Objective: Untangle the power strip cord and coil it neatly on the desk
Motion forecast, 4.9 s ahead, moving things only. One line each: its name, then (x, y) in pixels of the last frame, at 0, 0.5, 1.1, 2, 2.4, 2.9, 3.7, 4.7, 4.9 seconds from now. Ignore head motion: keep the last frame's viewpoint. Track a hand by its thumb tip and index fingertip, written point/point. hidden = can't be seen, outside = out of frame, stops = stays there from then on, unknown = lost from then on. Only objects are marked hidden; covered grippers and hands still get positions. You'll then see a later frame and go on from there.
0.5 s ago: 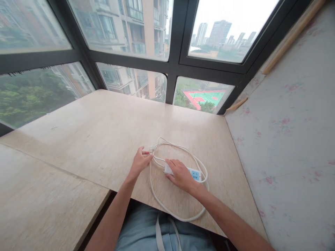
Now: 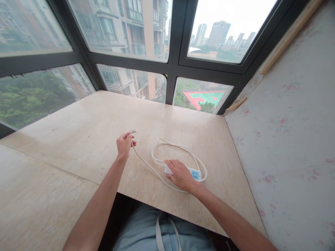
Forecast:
left hand: (133, 135)/(133, 134) (165, 136)/(167, 134) (184, 145)/(185, 145) (166, 165)/(156, 155) (162, 166)/(154, 155) (164, 149)/(163, 147) (164, 147)/(164, 150) (163, 148)/(167, 148) (162, 150)/(168, 151)
right hand: (167, 175)/(164, 162) (168, 177)/(164, 164) (166, 177)/(165, 161) (188, 151)/(188, 150) (197, 146)/(197, 150) (194, 150)/(193, 148) (174, 142)/(173, 142) (172, 145)/(167, 147) (173, 147)/(169, 150)

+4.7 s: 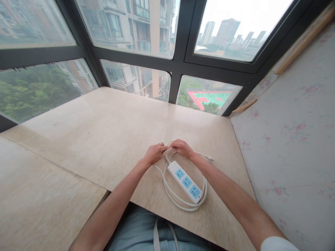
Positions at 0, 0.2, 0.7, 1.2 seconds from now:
left hand: (164, 150)/(168, 149) (163, 152)/(169, 153) (166, 151)/(167, 147) (171, 183)/(158, 165)
right hand: (174, 147)/(168, 148) (175, 148)/(170, 152) (174, 148)/(169, 146) (185, 154)/(185, 145)

